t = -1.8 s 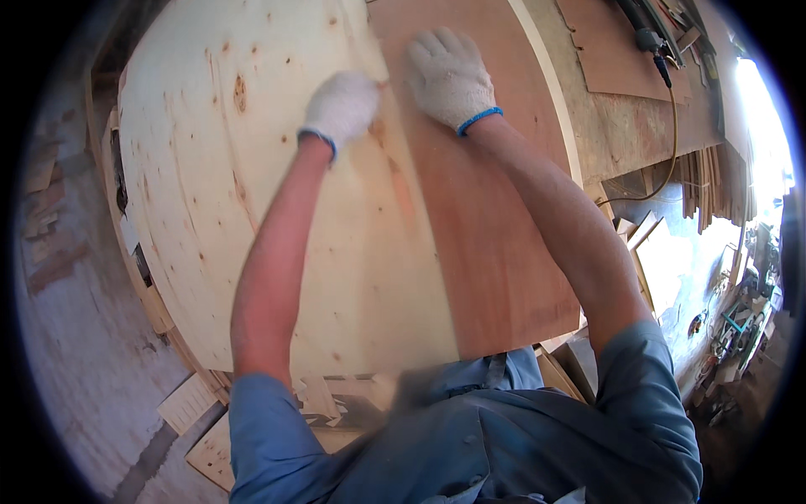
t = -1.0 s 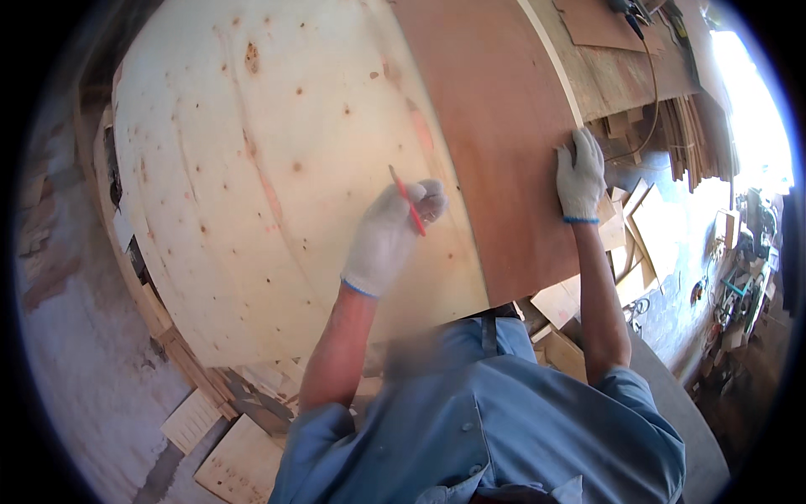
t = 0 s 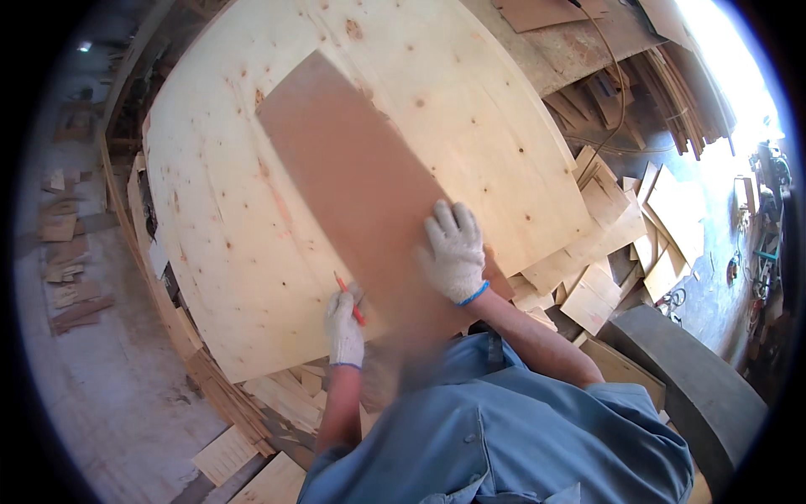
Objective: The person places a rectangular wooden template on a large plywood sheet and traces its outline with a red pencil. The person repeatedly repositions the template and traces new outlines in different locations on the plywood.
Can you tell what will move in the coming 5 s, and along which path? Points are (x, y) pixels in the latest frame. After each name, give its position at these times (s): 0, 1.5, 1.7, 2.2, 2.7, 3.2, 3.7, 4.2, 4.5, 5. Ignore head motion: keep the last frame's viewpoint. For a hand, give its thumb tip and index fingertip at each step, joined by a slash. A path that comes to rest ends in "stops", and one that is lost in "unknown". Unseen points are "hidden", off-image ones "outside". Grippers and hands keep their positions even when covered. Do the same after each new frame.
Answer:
reddish-brown wooden template: (371, 195) (322, 202) (340, 161) (370, 237) (376, 209) (376, 204) (369, 199) (368, 186) (371, 179) (368, 179)
red pencil: (350, 300) (403, 342) (437, 361) (507, 361) (466, 324) (461, 309) (459, 304) (466, 321) (471, 326) (474, 333)
left hand: (343, 291)/(351, 286) (264, 173)/(275, 168) (266, 135)/(274, 131) (280, 188)/(271, 171) (293, 130)/(287, 119) (277, 78)/(272, 75) (270, 64)/(267, 60) (272, 75)/(272, 75) (273, 77)/(270, 75) (268, 78)/(266, 80)
right hand: (426, 245)/(435, 225) (402, 330)/(396, 332) (456, 333)/(446, 329) (504, 347)/(495, 344) (459, 312)/(454, 321) (456, 294)/(456, 314) (453, 292)/(455, 306) (461, 309)/(462, 327) (464, 314)/(464, 332) (469, 319)/(463, 332)

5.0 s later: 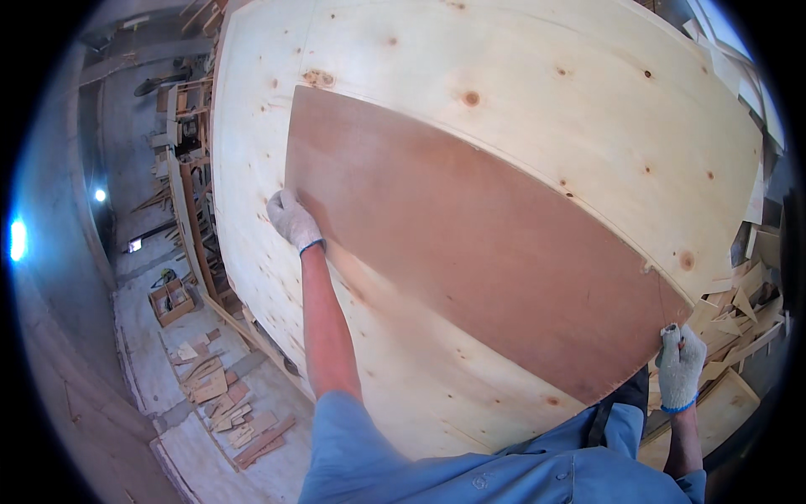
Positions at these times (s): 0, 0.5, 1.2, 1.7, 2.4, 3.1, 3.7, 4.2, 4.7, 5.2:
reddish-brown wooden template: (476, 234) (474, 233) (474, 235) (535, 270) (541, 272) (559, 287) (568, 293) (569, 287) (563, 281) (558, 278)
red pencil: (681, 344) (684, 342) (681, 345) (665, 325) (656, 364) (697, 338) (709, 322) (712, 317) (659, 374) (651, 382)
left hand: (288, 191)/(289, 192) (282, 192)/(280, 191) (286, 189)/(284, 190) (389, 207)/(373, 187) (588, 381)/(607, 346) (577, 393)/(594, 360) (571, 392)/(586, 369) (573, 392)/(586, 367) (604, 390)/(613, 371) (601, 385)/(607, 372)
right hand: (671, 330)/(669, 348) (672, 328)/(672, 350) (670, 331)/(669, 352) (654, 316)/(652, 323) (655, 347)/(653, 328) (692, 315)/(689, 293) (695, 303)/(692, 285) (698, 297)/(697, 277) (657, 350)/(672, 317) (650, 358)/(666, 325)

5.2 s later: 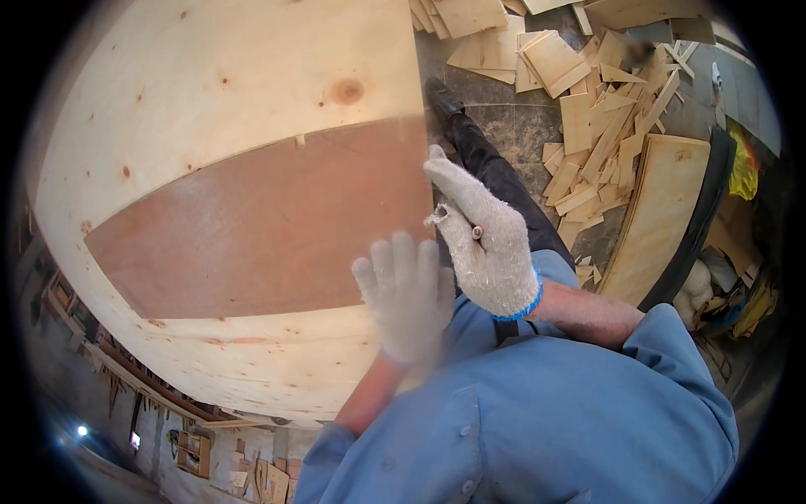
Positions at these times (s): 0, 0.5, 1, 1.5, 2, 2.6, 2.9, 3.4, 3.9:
red pencil: (477, 233) (484, 228) (440, 224) (436, 229) (434, 237) (436, 237) stops
left hand: (440, 268)/(426, 255) (338, 287)/(311, 255) (123, 287)/(118, 286) (118, 289)/(116, 287) stops
right hand: (453, 210)/(434, 165) (454, 208)/(447, 157) (420, 208)/(442, 153) (416, 212)/(439, 157) (414, 218)/(440, 159) (415, 216)/(441, 158) (407, 223)/(432, 164) (418, 224)/(440, 170) (404, 229)/(431, 172)

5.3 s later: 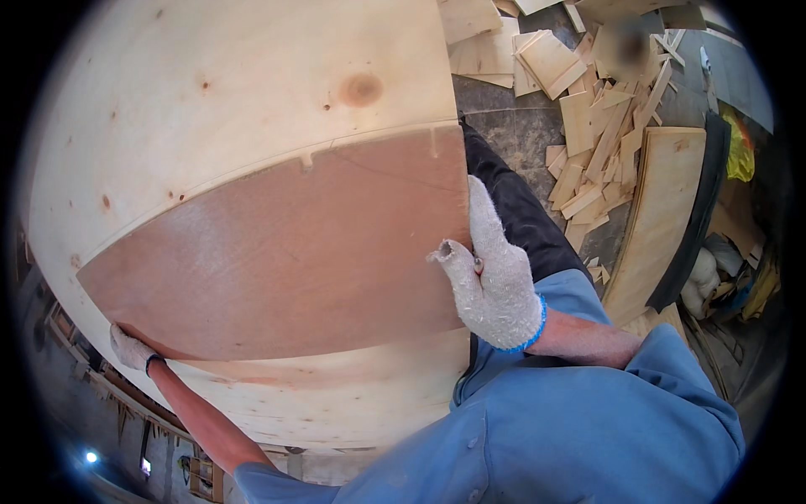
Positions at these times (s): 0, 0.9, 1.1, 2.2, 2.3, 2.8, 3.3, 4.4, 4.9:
reddish-brown wooden template: (275, 258) (274, 241) (282, 256) (243, 271) (242, 269) (252, 266) (261, 266) (265, 264) (263, 275)
red pencil: (477, 265) (470, 219) (467, 213) (500, 192) (500, 192) hidden hidden (464, 219) (466, 226)
left hand: (113, 325)/(114, 325) (134, 314)/(128, 307) (181, 324)/(168, 316) (481, 286)/(467, 257) (483, 285)/(470, 255) (477, 295)/(467, 256) (468, 289)/(456, 261) (137, 344)/(137, 338) (133, 351)/(131, 346)
right hand: (454, 246)/(473, 179) (436, 222)/(450, 192) (435, 218)/(450, 202) (465, 192)/(457, 196) (466, 191)/(458, 196) (469, 194)/(451, 186) (435, 206)/(426, 188) (426, 221)/(433, 217) (424, 229)/(418, 216)

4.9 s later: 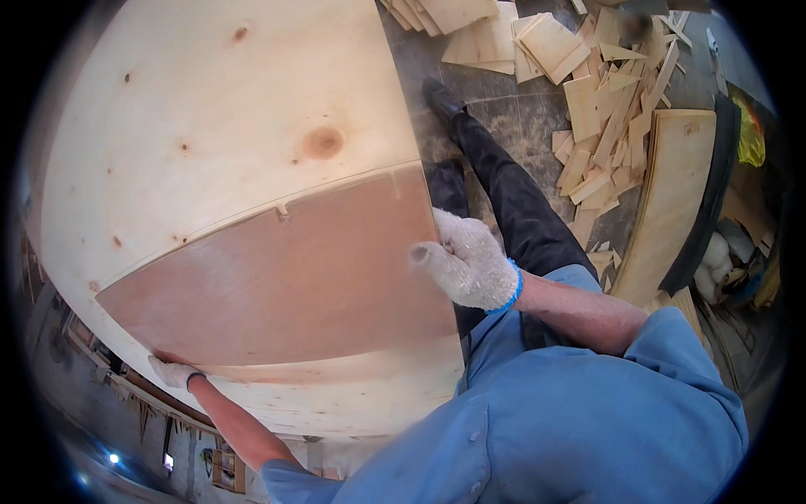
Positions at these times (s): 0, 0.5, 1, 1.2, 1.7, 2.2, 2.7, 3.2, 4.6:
reddish-brown wooden template: (271, 283) (273, 287) (274, 286) (275, 287) (284, 283) (257, 286) (258, 285) (307, 277) (202, 322)
red pencil: (448, 246) (451, 249) (452, 248) (454, 247) (505, 218) (536, 200) (540, 195) hidden (171, 197)
left hand: (154, 358)/(153, 353) (154, 360)/(150, 356) (155, 357)/(152, 352) (155, 357)/(153, 353) (160, 355)/(159, 346) (159, 357)/(157, 351) (156, 355)/(155, 349) (163, 345)/(162, 340) (196, 323)/(175, 331)
right hand: (407, 252)/(403, 237) (408, 255)/(403, 239) (410, 255)/(405, 239) (410, 255)/(405, 238) (427, 249)/(420, 225) (511, 206)/(504, 186) (511, 211)/(509, 185) (447, 215)/(438, 202) (122, 195)/(180, 215)

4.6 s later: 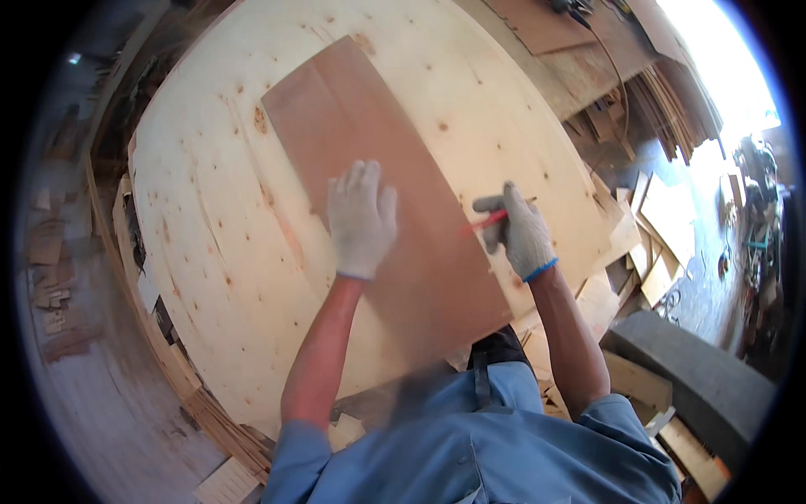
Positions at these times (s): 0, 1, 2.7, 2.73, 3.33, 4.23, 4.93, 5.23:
reddish-brown wooden template: (390, 202) (355, 153) (355, 154) (354, 154) (355, 153) (400, 219) (404, 238) (404, 238)
red pencil: (499, 215) (352, 35) (379, 23) (378, 24) (374, 23) (510, 226) (541, 283) (550, 332)
left hand: (389, 196)/(373, 170) (374, 165)/(354, 141) (373, 164)/(353, 141) (373, 164)/(354, 141) (374, 160)/(353, 138) (371, 142)/(351, 130) (366, 137)/(346, 125) (364, 137)/(345, 126)
right hand: (506, 186)/(479, 209) (355, 29)/(355, 40) (355, 24)/(356, 38) (354, 25)/(356, 38) (348, 31)/(354, 44) (479, 222)/(474, 228) (511, 277)/(503, 277) (526, 327)/(522, 327)

